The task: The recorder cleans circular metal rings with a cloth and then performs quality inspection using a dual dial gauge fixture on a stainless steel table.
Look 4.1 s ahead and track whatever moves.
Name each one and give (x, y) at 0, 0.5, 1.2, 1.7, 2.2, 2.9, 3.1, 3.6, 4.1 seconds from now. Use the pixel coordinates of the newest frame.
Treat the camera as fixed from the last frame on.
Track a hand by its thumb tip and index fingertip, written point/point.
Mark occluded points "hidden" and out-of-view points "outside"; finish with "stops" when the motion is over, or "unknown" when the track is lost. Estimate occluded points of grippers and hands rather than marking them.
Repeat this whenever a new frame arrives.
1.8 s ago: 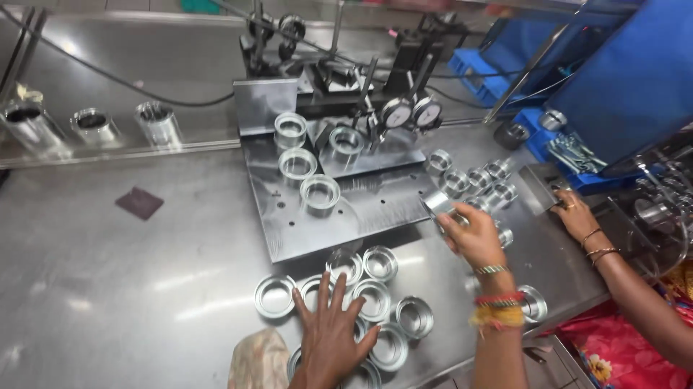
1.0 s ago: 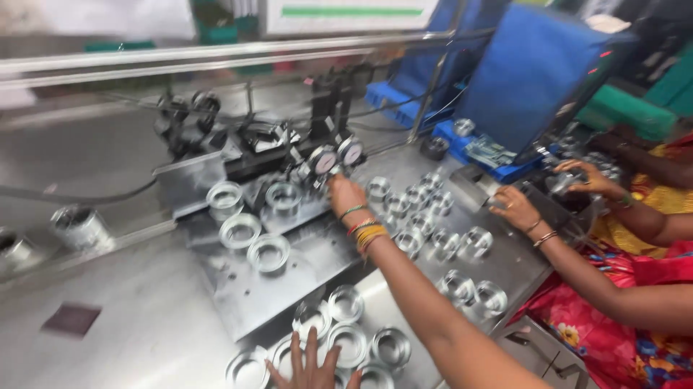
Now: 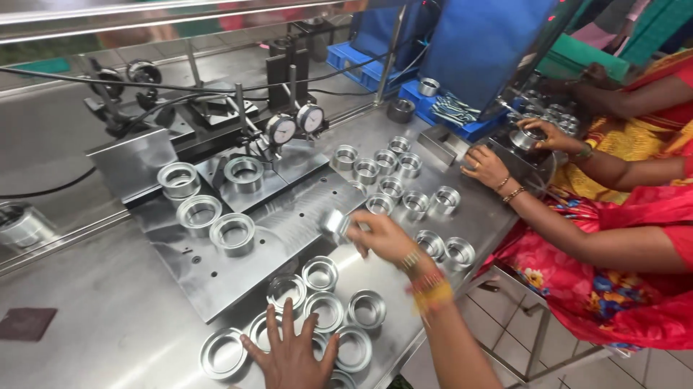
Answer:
shiny metal ring: (337, 225) (358, 248) (346, 267) (310, 313) stops
shiny metal ring: (429, 245) (429, 245) (429, 245) (429, 245) (401, 231) (286, 151) (282, 149) (342, 276) (330, 337)
left hand: (335, 336)/(315, 312) (339, 323)/(317, 303) (321, 334)/(301, 307) (297, 350)/(273, 332) (294, 354)/(268, 335) (258, 351)/(223, 338) (236, 345)/(196, 334) (253, 339)/(235, 325) (370, 349)/(353, 314)
right hand: (349, 234)/(346, 235) (347, 271)/(350, 249) (302, 306)/(317, 277) (347, 272)/(346, 249) (409, 240)/(413, 237) (294, 159)/(291, 154) (289, 158)/(287, 153) (364, 285)/(362, 275) (423, 246)/(430, 232)

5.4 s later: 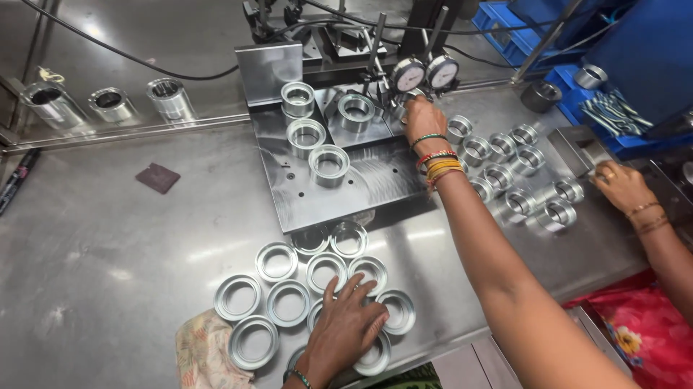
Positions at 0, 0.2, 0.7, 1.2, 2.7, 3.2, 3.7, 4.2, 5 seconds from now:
shiny metal ring: (413, 105) (411, 120) (391, 233) (380, 224) stops
shiny metal ring: (481, 190) (481, 190) (481, 190) (479, 211) (436, 226) (407, 254) stops
shiny metal ring: (520, 202) (520, 202) (520, 202) (520, 202) (520, 202) (509, 184) (490, 209) (404, 110) (421, 206)
left hand: (385, 319)/(383, 317) (387, 310)/(386, 304) (390, 296)/(379, 261) (391, 297)/(377, 274) (398, 293)/(379, 257) (394, 291)/(376, 272) (393, 291)/(375, 272) (391, 293)/(373, 284) (390, 287)/(375, 275)
right hand: (406, 118)/(407, 112) (413, 133)/(415, 128) (411, 254)/(402, 240) (470, 222)/(476, 211) (448, 242)/(454, 235) (479, 185)/(486, 174) (494, 215)/(500, 222) (413, 125)/(413, 115) (446, 216)/(446, 210)

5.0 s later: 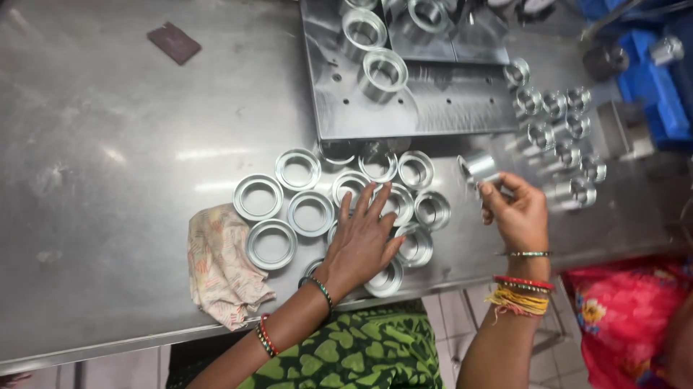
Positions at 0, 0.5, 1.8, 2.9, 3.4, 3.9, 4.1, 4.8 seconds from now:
patterned cleaning cloth: (224, 268) (224, 268) (224, 268) (224, 268) (224, 268) (224, 268) (224, 268) (231, 250)
shiny metal ring: (478, 166) (450, 171) (435, 169) stops
shiny metal ring: hidden hidden (475, 48) (474, 194) (447, 255) (451, 239) (452, 232) (452, 232)
left hand: (403, 241)/(388, 225) (399, 242)/(388, 222) (396, 240)/(387, 219) (373, 229)/(369, 214) (392, 236)/(390, 218) (283, 229)/(312, 215) (221, 254)/(242, 238) (217, 265)/(210, 263)
right hand: (480, 184)/(481, 178) (443, 179)/(443, 172) (475, 69)/(474, 59) (476, 203)/(476, 201) (448, 241)/(447, 235) (424, 236)/(425, 232) (395, 233)/(394, 228) (354, 246)/(348, 238)

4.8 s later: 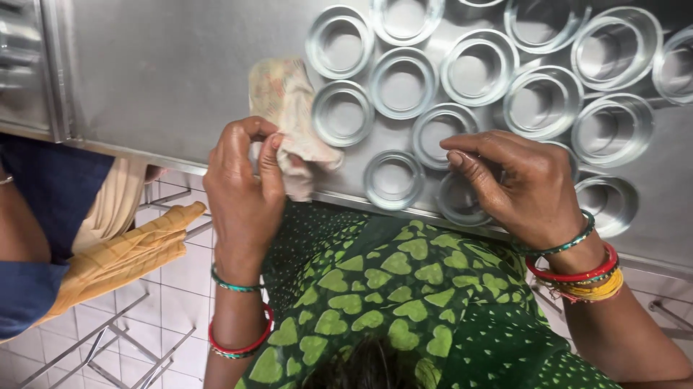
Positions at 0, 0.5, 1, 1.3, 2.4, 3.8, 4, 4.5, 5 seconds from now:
patterned cleaning cloth: (287, 121) (333, 158) (321, 165) (423, 153) (492, 219) (387, 191) (394, 196) (393, 135) (402, 134)
shiny metal ring: (343, 112) (343, 112) (343, 112) (343, 112) (365, 114) (391, 145) (390, 143) (376, 119) (389, 108)
left hand: (279, 137)/(273, 132) (283, 121)/(299, 114) (402, 201)/(355, 80) (330, 128)/(350, 109) (351, 148)/(365, 135) (394, 200)/(394, 169) (390, 200)/(390, 164) (360, 145)/(360, 83) (379, 135)/(389, 67)
right hand: (451, 158)/(448, 144) (401, 178)/(392, 163) (422, 150)/(413, 146) (583, 106)/(569, 107) (519, 186)/(523, 147) (403, 150)/(388, 107) (400, 151)/(387, 112) (398, 152)/(419, 89) (404, 149)/(430, 90)

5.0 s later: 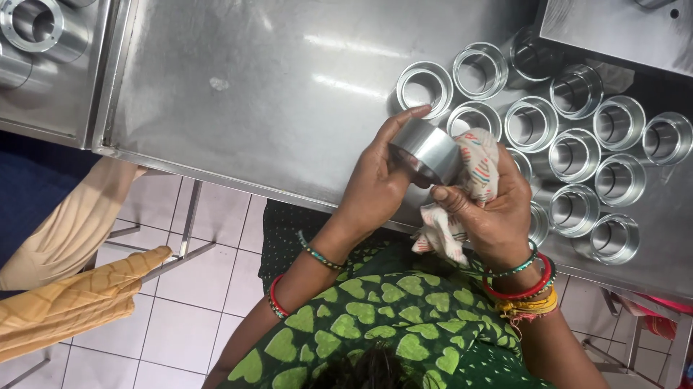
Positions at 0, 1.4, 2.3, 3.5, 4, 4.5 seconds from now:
patterned cleaning cloth: (468, 182) (469, 165) (431, 174) (563, 217) (475, 190) (475, 246)
shiny metal ring: (424, 151) (427, 130) (386, 158) (334, 109) stops
shiny metal ring: hidden hidden hidden (437, 192) (476, 212) (484, 211)
left hand: (410, 173)/(426, 115) (405, 140)/(402, 99) (340, 121)/(394, 116) (406, 208)/(428, 199) (456, 253)/(455, 234) (466, 255)/(466, 231)
right hand: (438, 190)/(463, 141) (438, 170)/(463, 124) (433, 190)/(415, 168) (556, 205)/(564, 175) (459, 208)/(454, 168) (469, 213)/(456, 183)

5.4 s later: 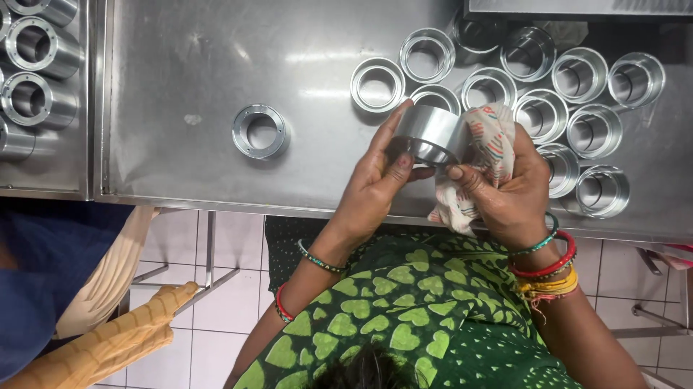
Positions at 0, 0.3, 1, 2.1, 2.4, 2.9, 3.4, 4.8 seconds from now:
patterned cleaning cloth: (482, 160) (429, 185) (476, 167) (463, 160) (464, 166) (513, 162) (486, 164) (465, 158)
shiny metal ring: (430, 134) (383, 149) (297, 147) stops
shiny metal ring: (377, 85) (377, 85) (375, 107) (426, 159) (412, 145) (370, 125) (323, 104) (323, 104)
shiny metal ring: (435, 103) (435, 103) (435, 103) (435, 103) (435, 103) (435, 103) (404, 137) (416, 134)
left hand: (413, 154)/(409, 104) (405, 155)/(372, 105) (387, 139)/(387, 119) (425, 199)/(410, 163) (402, 162)/(395, 91) (354, 104)/(366, 91) (400, 163)/(408, 154) (400, 154)/(404, 96)
right hand: (451, 168)/(472, 122) (411, 194)/(418, 159) (460, 166)/(479, 131) (449, 173)/(451, 122) (436, 181)/(452, 126) (491, 159)/(506, 127) (475, 161)/(487, 123) (437, 169)/(453, 119)

